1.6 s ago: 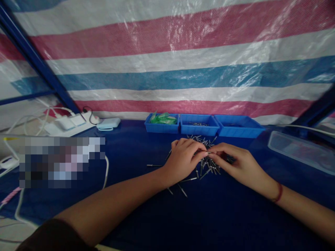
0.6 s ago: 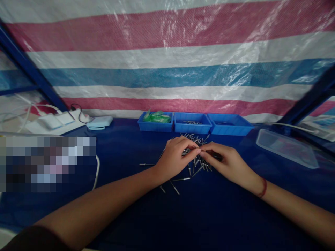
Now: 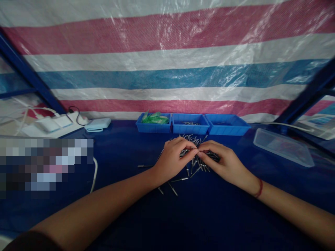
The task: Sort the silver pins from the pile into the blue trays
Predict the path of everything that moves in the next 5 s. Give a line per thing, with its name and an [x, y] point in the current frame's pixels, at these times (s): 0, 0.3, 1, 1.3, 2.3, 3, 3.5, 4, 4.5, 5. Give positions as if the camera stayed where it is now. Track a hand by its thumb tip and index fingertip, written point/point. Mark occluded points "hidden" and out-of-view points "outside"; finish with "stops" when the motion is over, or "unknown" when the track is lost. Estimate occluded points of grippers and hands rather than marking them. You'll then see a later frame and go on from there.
silver pin: [198, 150] [201, 147] [238, 122] hidden hidden hidden hidden hidden hidden hidden
silver pin: hidden hidden hidden hidden hidden [200, 154] [202, 148] [216, 129] [224, 124] hidden
left hand: [196, 151]/[196, 151] [195, 150]/[195, 149] [189, 148]/[194, 141] [182, 146]/[188, 143] [189, 147]/[188, 147] [199, 153]/[200, 152] [194, 148]/[196, 146] [193, 145]/[195, 133] [175, 188]/[175, 182] [183, 170]/[182, 172]
right hand: [200, 155]/[196, 154] [204, 150]/[202, 148] [240, 121]/[240, 119] [225, 131]/[224, 126] [208, 148]/[202, 145] [200, 160]/[196, 161] [206, 153]/[206, 151] [223, 132]/[221, 136] [228, 125]/[227, 122] [197, 149]/[193, 148]

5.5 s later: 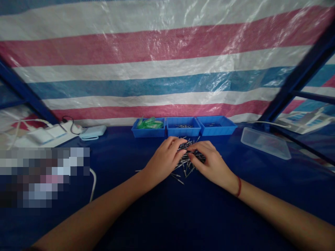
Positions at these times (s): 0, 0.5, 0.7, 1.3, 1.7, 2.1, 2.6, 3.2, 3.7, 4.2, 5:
pile of silver pins: [185, 155] [185, 155] [185, 155] [185, 155] [185, 155] [185, 155] [185, 155] [188, 156] [186, 150] [180, 150] [188, 150]
silver pin: [139, 171] [170, 165] [185, 162] [184, 163] [184, 161] [187, 158] [222, 117] hidden hidden hidden hidden
left hand: [184, 150]/[187, 143] [156, 167]/[156, 173] [183, 160]/[184, 161] [183, 161]/[184, 159] [182, 159]/[184, 157] [181, 158]/[182, 156] [184, 176]/[180, 155] [189, 174]/[179, 144] [184, 150]/[183, 138] [173, 141]/[174, 136] [185, 149]/[186, 142]
right hand: [191, 155]/[188, 153] [186, 165]/[181, 162] [186, 169]/[183, 169] [187, 171]/[183, 172] [187, 166]/[186, 167] [191, 161]/[190, 161] [226, 118]/[225, 120] [214, 184]/[202, 145] [185, 160]/[182, 138] [186, 152]/[184, 150] [193, 145]/[190, 144]

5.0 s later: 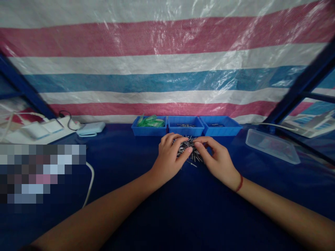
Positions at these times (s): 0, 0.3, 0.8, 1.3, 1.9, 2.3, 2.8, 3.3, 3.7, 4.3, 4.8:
silver pin: hidden [190, 146] [191, 146] [188, 145] [227, 121] hidden hidden hidden hidden hidden hidden
left hand: [188, 148]/[189, 141] [190, 150]/[192, 149] [190, 151]/[190, 150] [187, 148]/[187, 147] [186, 147]/[185, 140] [186, 148]/[186, 143] [185, 150]/[188, 145] [184, 152]/[186, 144] [188, 150]/[190, 148] [191, 151]/[191, 148] [187, 149]/[187, 147]
right hand: [197, 145]/[194, 143] [193, 150]/[190, 146] [194, 149]/[192, 147] [194, 148]/[191, 149] [227, 121]/[227, 119] [205, 145]/[202, 144] [196, 155]/[190, 155] [198, 145]/[194, 147] [195, 147]/[194, 143] [195, 149]/[194, 148] [194, 150]/[191, 151]

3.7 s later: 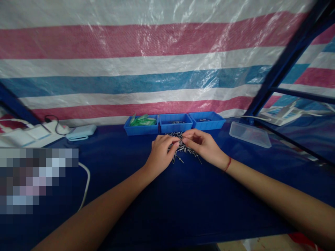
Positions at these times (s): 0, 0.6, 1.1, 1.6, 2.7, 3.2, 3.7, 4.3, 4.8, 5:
silver pin: [181, 139] [182, 140] [178, 140] [204, 120] hidden hidden hidden hidden hidden hidden
silver pin: hidden hidden hidden hidden [179, 146] [180, 143] [180, 143] [181, 139] [197, 120] [203, 119]
left hand: [178, 144]/[180, 142] [180, 145]/[181, 142] [178, 143]/[177, 142] [175, 144]/[176, 135] [177, 147]/[178, 145] [178, 143]/[178, 143] [177, 142]/[178, 142] [176, 141]/[177, 140] [175, 141]/[176, 135] [174, 142]/[177, 139]
right hand: [184, 140]/[183, 137] [184, 141]/[183, 141] [183, 143]/[181, 144] [207, 117]/[207, 121] [182, 149]/[180, 150] [182, 147]/[182, 150] [182, 146]/[182, 150] [185, 141]/[184, 141] [200, 120]/[199, 123] [207, 116]/[208, 120]

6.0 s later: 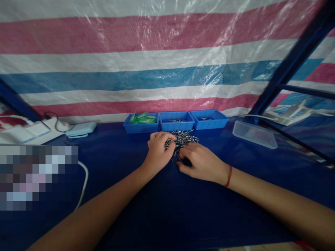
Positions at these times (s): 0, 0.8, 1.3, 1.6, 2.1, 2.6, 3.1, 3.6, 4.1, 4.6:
silver pin: hidden [181, 141] [181, 143] [180, 142] [185, 138] [210, 112] hidden hidden hidden hidden
left hand: [171, 141]/[175, 141] [178, 141]/[180, 141] [178, 141]/[179, 143] [178, 141]/[179, 142] [178, 141]/[180, 140] [176, 139]/[178, 133] [180, 153]/[173, 154] [179, 150]/[177, 150] [180, 146]/[181, 145] [179, 145]/[180, 144]
right hand: [179, 163]/[185, 164] [183, 145]/[183, 149] [181, 148]/[180, 152] [182, 148]/[180, 152] [186, 141]/[185, 140] [211, 113]/[210, 115] [201, 127]/[198, 124] [184, 152]/[181, 150] [183, 149]/[182, 150] [181, 150]/[183, 155]

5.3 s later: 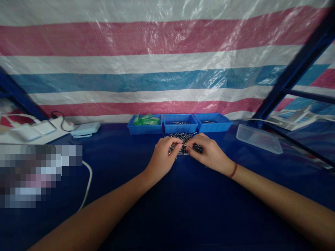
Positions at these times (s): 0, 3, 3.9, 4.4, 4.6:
left hand: [180, 145]/[182, 144] [179, 204]/[183, 201] [185, 151]/[186, 149] [184, 147]/[186, 150] [184, 147]/[186, 148]
right hand: [188, 148]/[188, 150] [209, 127]/[206, 127] [191, 149]/[188, 150] [190, 145]/[188, 142] [190, 146]/[188, 144]

